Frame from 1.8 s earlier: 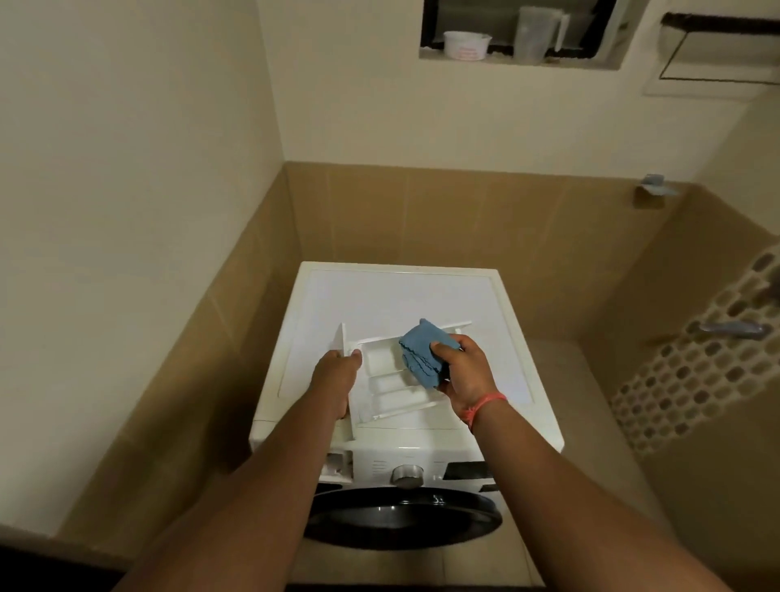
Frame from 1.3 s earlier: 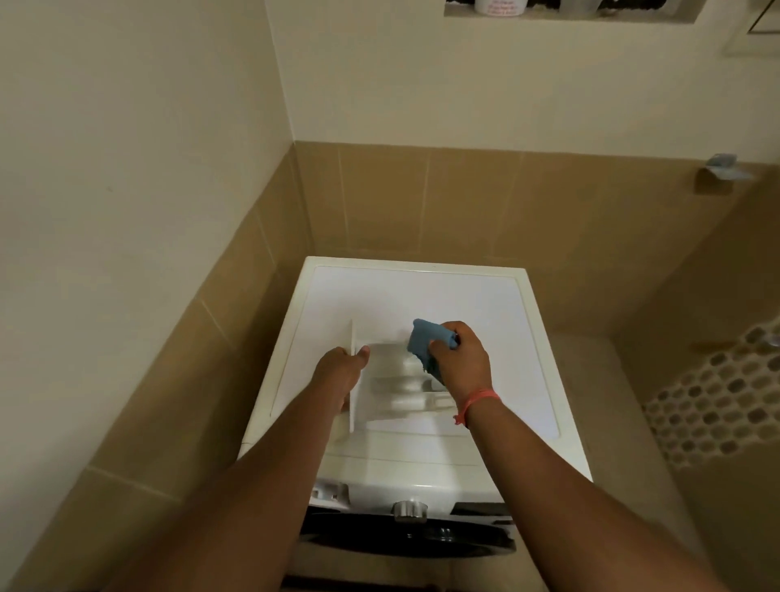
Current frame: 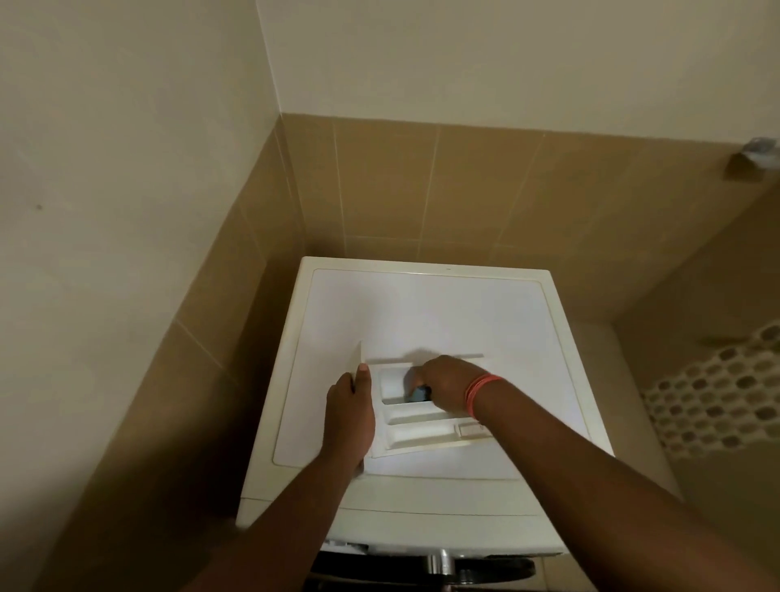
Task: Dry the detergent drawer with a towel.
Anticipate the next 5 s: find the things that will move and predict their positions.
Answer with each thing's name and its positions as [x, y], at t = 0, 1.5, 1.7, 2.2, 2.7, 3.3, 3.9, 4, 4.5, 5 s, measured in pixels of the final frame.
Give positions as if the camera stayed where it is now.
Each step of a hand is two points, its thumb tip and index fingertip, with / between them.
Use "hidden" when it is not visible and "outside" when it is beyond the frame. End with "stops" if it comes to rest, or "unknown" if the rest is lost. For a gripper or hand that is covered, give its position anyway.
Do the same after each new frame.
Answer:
white plastic detergent drawer: [422, 405] [427, 404] [425, 403] [426, 407] [430, 409] [433, 412] [439, 411] stops
blue cloth towel: [419, 393] [386, 393] [407, 392] [408, 396] [403, 396] [419, 398] [392, 389] [390, 401] [395, 369] [384, 358]
left hand: [360, 365]/[371, 390] [359, 364]/[367, 378] [361, 363]/[359, 370] [397, 365]/[372, 328] [399, 368]/[375, 326] [390, 366]/[367, 329] [390, 368]/[364, 328] [389, 371]/[365, 328] [394, 369]/[373, 333] [395, 370]/[367, 326]
right hand: [438, 387]/[412, 392] [399, 395]/[388, 394] [423, 394]/[404, 395] [424, 396]/[396, 393] [417, 399]/[385, 393] [440, 399]/[416, 398] [398, 393]/[379, 382] [393, 405]/[372, 382] [405, 371]/[389, 351] [378, 376]/[368, 368]

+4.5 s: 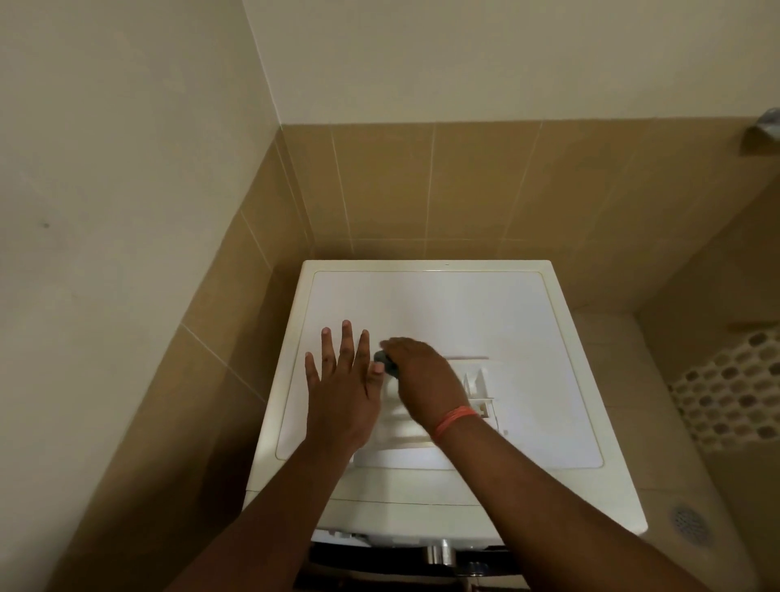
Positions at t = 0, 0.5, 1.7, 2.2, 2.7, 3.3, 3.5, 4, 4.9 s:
blue cloth towel: [386, 363] [375, 352] [380, 359] [370, 360] [391, 363] [404, 363] [440, 359] [452, 359] [409, 361]
left hand: [381, 362]/[364, 328] [379, 362]/[356, 322] [393, 362]/[369, 328] [372, 358]/[348, 325] [370, 358]/[349, 329] [390, 354]/[369, 317] [394, 354]/[370, 319] [405, 353]/[378, 319] [382, 342]/[361, 309]
right hand: [396, 364]/[380, 346] [369, 370]/[360, 363] [380, 376]/[370, 367] [373, 378]/[364, 376] [405, 377]/[387, 370] [417, 381]/[399, 374] [460, 395]/[438, 377] [471, 398]/[450, 375] [414, 381]/[401, 375]

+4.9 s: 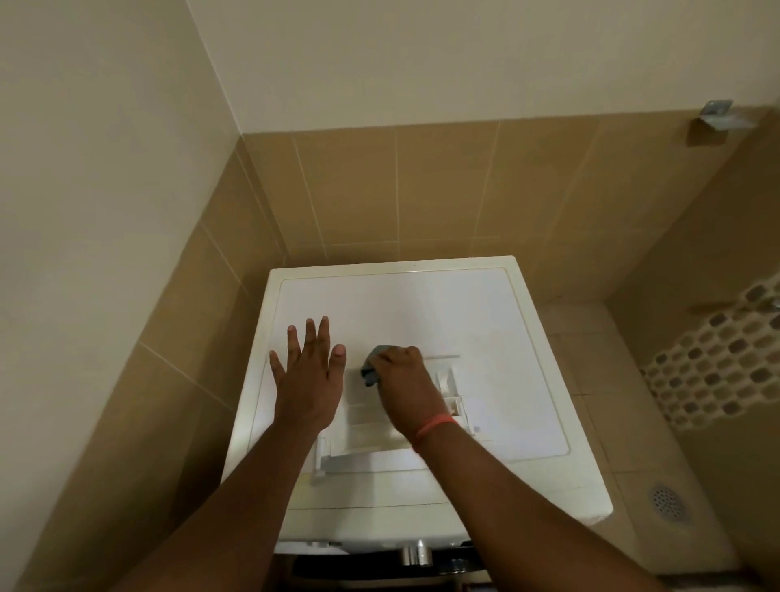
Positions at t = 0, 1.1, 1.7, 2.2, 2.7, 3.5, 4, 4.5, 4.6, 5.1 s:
white plastic detergent drawer: [391, 405] [386, 404] [384, 408] [385, 410] [381, 417] [377, 422] [377, 422] [382, 422] [389, 422] [394, 422]
blue cloth towel: [374, 364] [339, 426] [427, 427] [409, 434] [387, 441] [389, 442] [370, 445] [354, 450] [370, 448] [360, 456]
left hand: [340, 347]/[322, 315] [328, 342]/[314, 313] [330, 341]/[313, 314] [347, 345]/[323, 311] [355, 377]/[334, 337] [317, 391]/[311, 352] [320, 390]/[311, 351] [325, 398]/[317, 352] [334, 399]/[322, 353] [336, 396]/[324, 351]
right hand: [381, 384]/[366, 379] [343, 445]/[324, 426] [442, 461]/[424, 441] [429, 456]/[405, 435] [405, 474]/[385, 467] [414, 461]/[385, 451] [379, 442]/[368, 447] [362, 452]/[350, 453] [378, 449]/[375, 455] [366, 455]/[343, 450]

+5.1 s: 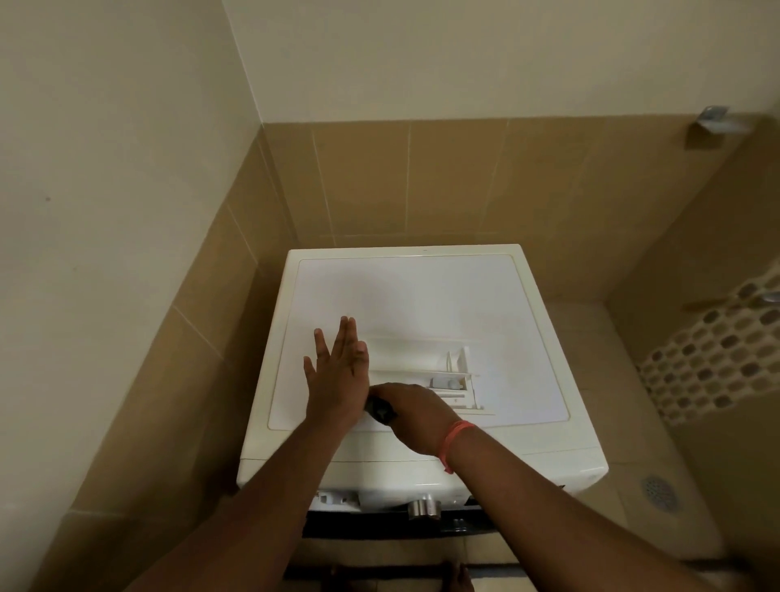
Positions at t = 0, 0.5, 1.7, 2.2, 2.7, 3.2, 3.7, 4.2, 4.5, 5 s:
white plastic detergent drawer: [413, 376] [420, 380] [411, 376] [408, 372] [427, 382] [430, 376] [430, 375] [429, 378] [431, 375] [419, 377]
blue cloth towel: [380, 409] [396, 402] [374, 380] [396, 384] [416, 389] [426, 385] [423, 383] [396, 382] [403, 382] [381, 364]
left hand: [364, 346]/[349, 315] [368, 347]/[346, 318] [356, 344]/[341, 313] [379, 356]/[373, 318] [393, 354]/[380, 319] [369, 337]/[376, 316] [372, 338]/[375, 316] [372, 339]/[370, 318] [374, 341]/[369, 316] [340, 342]/[337, 325]
right hand: [386, 408]/[365, 403] [414, 407]/[401, 401] [374, 380]/[376, 375] [386, 394]/[391, 396] [434, 388]/[425, 393] [453, 388]/[427, 381] [434, 377]/[422, 382] [414, 381]/[406, 380] [420, 386]/[409, 385] [408, 381]/[376, 365]

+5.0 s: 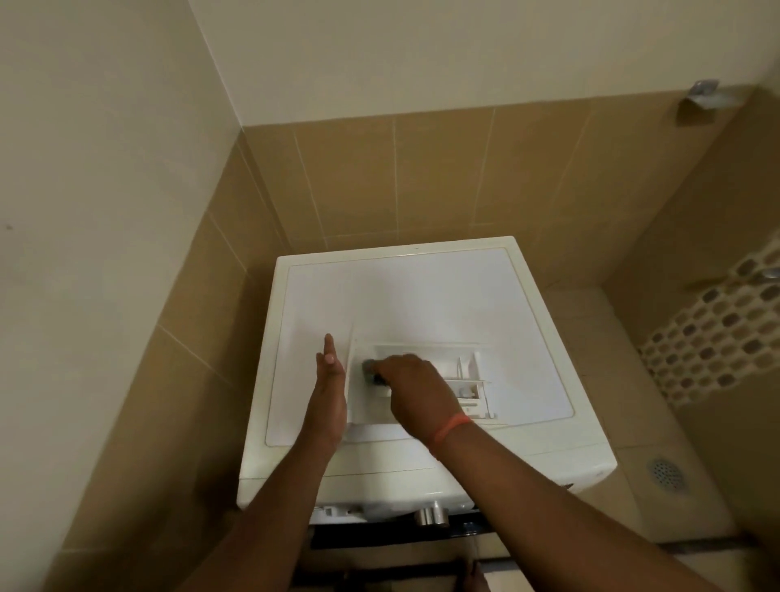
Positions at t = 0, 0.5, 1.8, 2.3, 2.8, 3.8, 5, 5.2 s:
white plastic detergent drawer: [416, 383] [412, 380] [416, 383] [418, 378] [420, 375] [423, 358] [420, 356] [416, 355]
blue cloth towel: [375, 372] [360, 353] [487, 391] [449, 393] [446, 346] [469, 335] [462, 332] [405, 347]
left hand: [330, 353]/[328, 334] [330, 358]/[335, 343] [348, 360]/[318, 335] [361, 419]/[341, 377] [361, 345]/[351, 314] [391, 326]/[377, 283] [358, 322]/[336, 292] [352, 326]/[333, 299]
right hand: [405, 389]/[370, 374] [376, 373]/[350, 363] [511, 419]/[488, 389] [472, 428]/[446, 402] [470, 368]/[451, 343] [485, 377]/[462, 347] [465, 357]/[451, 351] [410, 383]/[385, 362]

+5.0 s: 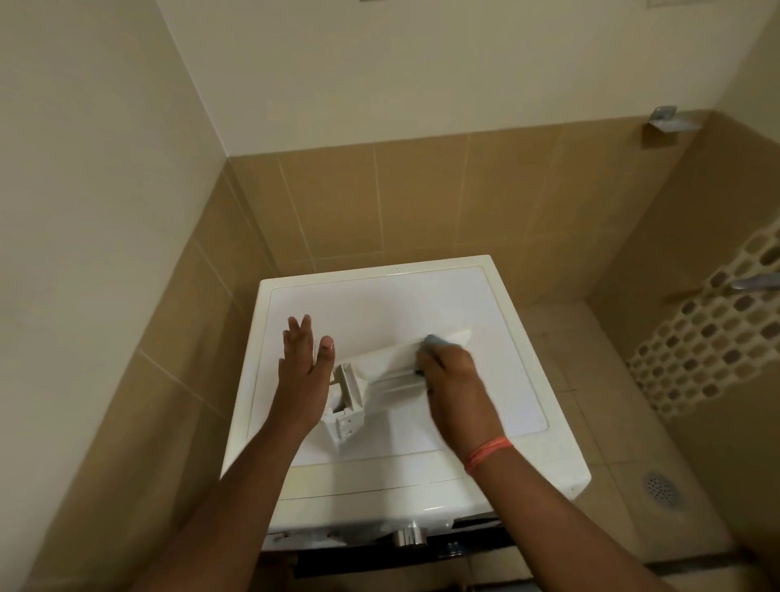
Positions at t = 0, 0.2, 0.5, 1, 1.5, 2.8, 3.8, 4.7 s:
white plastic detergent drawer: [390, 373] [386, 372] [387, 374] [392, 371] [386, 367] [371, 349] [385, 392] [378, 401]
blue cloth towel: [431, 349] [375, 365] [439, 347] [461, 341] [389, 383] [375, 354] [341, 378] [350, 383]
left hand: [328, 342]/[308, 313] [322, 346]/[305, 320] [319, 359]/[303, 332] [323, 359]/[309, 326] [327, 354]/[312, 326] [306, 385]/[320, 389] [301, 324]/[320, 355] [340, 335]/[324, 312]
right hand: [434, 373]/[421, 367] [381, 400]/[356, 380] [449, 381]/[432, 360] [474, 358]/[459, 339] [401, 391]/[400, 364] [380, 368]/[364, 354] [359, 382]/[354, 382] [352, 399]/[339, 393]

